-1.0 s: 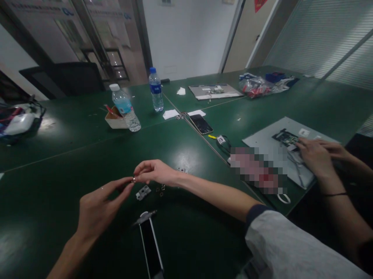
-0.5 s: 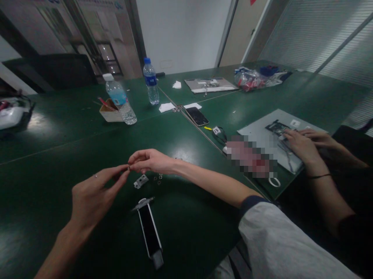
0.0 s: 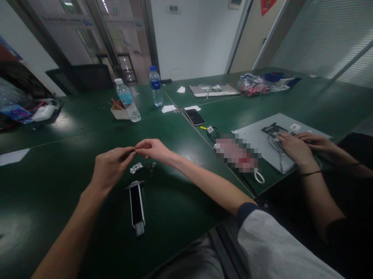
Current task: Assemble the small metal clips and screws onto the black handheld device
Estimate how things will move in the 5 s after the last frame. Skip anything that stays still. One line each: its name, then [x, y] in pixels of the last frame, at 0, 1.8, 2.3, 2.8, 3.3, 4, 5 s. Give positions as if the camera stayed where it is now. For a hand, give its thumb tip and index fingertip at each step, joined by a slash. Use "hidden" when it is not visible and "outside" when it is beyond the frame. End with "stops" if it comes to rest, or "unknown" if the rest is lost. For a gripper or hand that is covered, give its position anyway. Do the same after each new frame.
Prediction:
left hand: [133, 153]/[135, 150] [134, 158]/[136, 156] [137, 160]/[139, 157] [146, 165]/[148, 161] [148, 159]/[149, 158] [144, 164]/[146, 161] [144, 164]/[145, 162]
right hand: [134, 153]/[133, 150] [157, 158]/[153, 159] [159, 160]/[158, 155] [163, 165]/[159, 162] [156, 167]/[153, 163] [153, 172]/[150, 163] [155, 166]/[151, 160]

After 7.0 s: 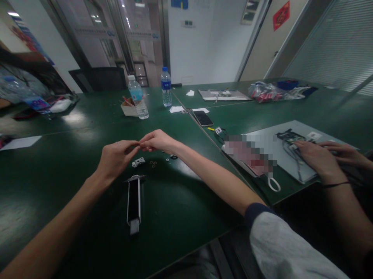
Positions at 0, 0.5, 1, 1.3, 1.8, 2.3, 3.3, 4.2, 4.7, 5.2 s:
right hand: [141, 146]/[137, 146] [141, 146]/[138, 146] [140, 147]/[139, 143] [141, 147]/[140, 145] [166, 165]/[162, 159] [159, 164]/[156, 162] [156, 164]/[155, 160] [153, 164]/[155, 158] [151, 154]/[152, 152] [149, 147]/[145, 146]

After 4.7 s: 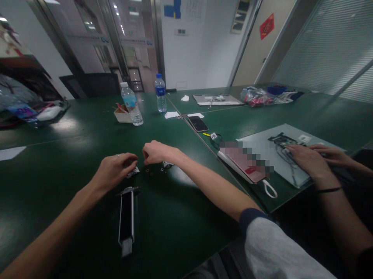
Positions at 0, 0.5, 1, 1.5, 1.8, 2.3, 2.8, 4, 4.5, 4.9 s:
left hand: [137, 164]/[138, 160] [137, 162]/[138, 159] [138, 163]/[139, 159] [135, 160]/[136, 157] [135, 159]/[134, 155] [132, 156]/[131, 152] stops
right hand: [145, 164]/[146, 161] [143, 156]/[139, 155] [140, 158]/[136, 157] [138, 154]/[134, 152] [136, 152]/[132, 149] [133, 152]/[130, 148] stops

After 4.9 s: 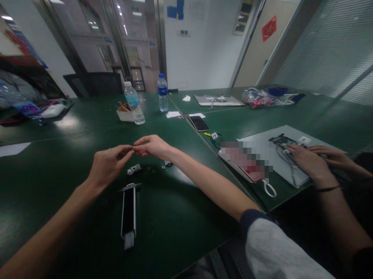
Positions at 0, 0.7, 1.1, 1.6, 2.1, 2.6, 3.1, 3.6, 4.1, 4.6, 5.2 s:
right hand: [133, 149]/[132, 147] [135, 154]/[132, 150] [153, 168]/[150, 164] unknown

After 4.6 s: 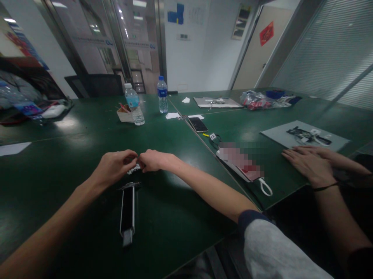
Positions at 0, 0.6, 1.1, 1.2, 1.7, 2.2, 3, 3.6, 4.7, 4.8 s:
right hand: [144, 173]/[143, 169] [139, 169]/[140, 168] [145, 175]/[150, 164] [153, 176]/[154, 167] [155, 174]/[152, 172] [149, 154]/[141, 155] [154, 156]/[149, 156] [142, 170]/[142, 168] [144, 165]/[143, 159] [149, 161]/[147, 157]

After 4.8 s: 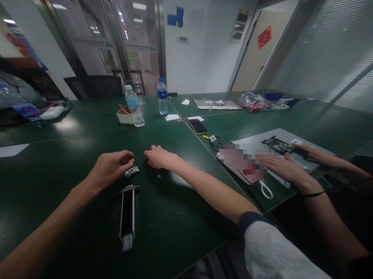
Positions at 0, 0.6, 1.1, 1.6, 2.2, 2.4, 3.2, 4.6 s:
left hand: [136, 162]/[135, 160] [135, 162]/[135, 159] [134, 162]/[134, 159] [135, 162]/[134, 159] [135, 164]/[134, 162] [130, 170]/[130, 168] [117, 196]/[118, 192] unknown
right hand: [149, 163]/[147, 159] [149, 164]/[147, 162] [153, 162]/[152, 159] [153, 166]/[152, 164] [152, 170]/[149, 169] [151, 170]/[149, 169] [140, 189]/[141, 188] [140, 191]/[141, 191]

